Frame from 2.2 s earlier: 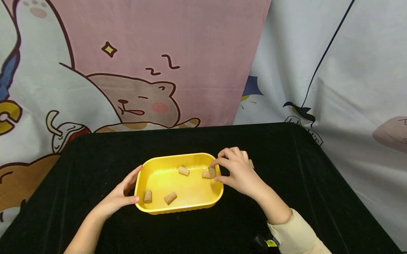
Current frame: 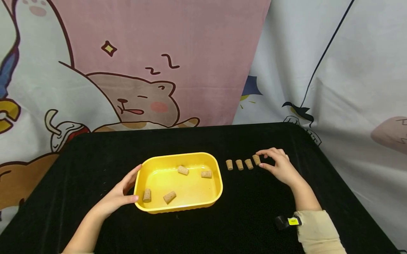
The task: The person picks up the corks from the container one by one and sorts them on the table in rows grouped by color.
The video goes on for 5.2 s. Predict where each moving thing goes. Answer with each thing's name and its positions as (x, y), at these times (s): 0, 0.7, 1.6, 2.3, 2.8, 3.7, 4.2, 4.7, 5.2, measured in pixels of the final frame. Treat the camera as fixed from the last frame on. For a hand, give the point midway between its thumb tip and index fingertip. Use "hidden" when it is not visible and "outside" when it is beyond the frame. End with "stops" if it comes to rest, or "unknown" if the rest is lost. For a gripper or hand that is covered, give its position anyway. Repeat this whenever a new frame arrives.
right hand: (263, 159) (264, 162) (262, 155) (231, 156) (202, 169) (178, 190) (177, 193) (176, 196) (177, 197)

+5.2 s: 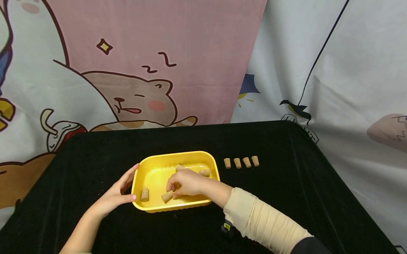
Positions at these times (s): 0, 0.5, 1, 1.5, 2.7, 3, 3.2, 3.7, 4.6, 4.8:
light tan cork: (167, 196) (170, 190) (176, 181) (191, 174) (229, 169) (231, 171) (232, 172) (232, 175) (232, 178) (232, 178)
right hand: (175, 196) (176, 190) (183, 182) (199, 176) (236, 174) (237, 176) (238, 177) (238, 180) stops

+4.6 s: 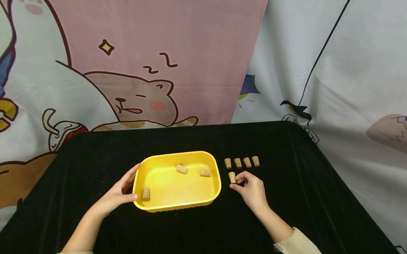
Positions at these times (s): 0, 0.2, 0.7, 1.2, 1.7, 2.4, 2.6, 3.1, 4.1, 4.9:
light tan cork: (205, 172) (205, 172) (205, 172) (205, 172) (205, 172) (204, 173) (204, 173) (204, 173) (209, 159) (222, 165)
right hand: (238, 183) (238, 183) (232, 173) (215, 171) (208, 168) (208, 170) (209, 173) (209, 173) (215, 160) (228, 166)

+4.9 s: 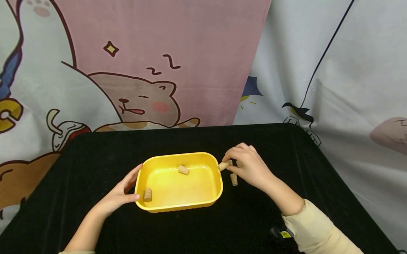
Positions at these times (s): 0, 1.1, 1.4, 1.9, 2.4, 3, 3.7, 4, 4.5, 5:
light tan cork: (224, 166) (243, 172) (244, 174) stops
right hand: (230, 167) (248, 173) (249, 174) (250, 175) (249, 178) (249, 177) (240, 168) (229, 166) (205, 168) (193, 169)

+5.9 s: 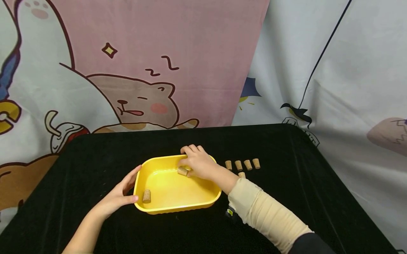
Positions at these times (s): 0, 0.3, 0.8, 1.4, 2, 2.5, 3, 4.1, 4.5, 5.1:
light tan cork: (182, 171) (182, 171) (185, 169) (191, 165) (202, 169) (223, 169) (239, 171) (252, 176) stops
right hand: (186, 171) (186, 170) (187, 169) (195, 165) (206, 169) (227, 170) (245, 173) (259, 177) (260, 178) (260, 174)

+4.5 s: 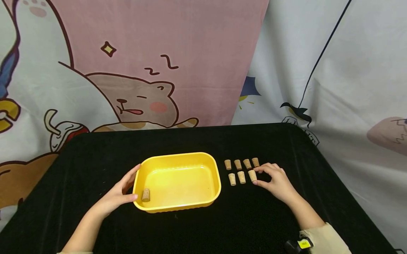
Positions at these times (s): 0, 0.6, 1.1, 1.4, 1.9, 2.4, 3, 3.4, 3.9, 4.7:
right hand: (259, 177) (259, 173) (241, 165) (218, 167) (180, 178) (161, 183) (150, 191) (148, 194) (149, 197) (151, 193)

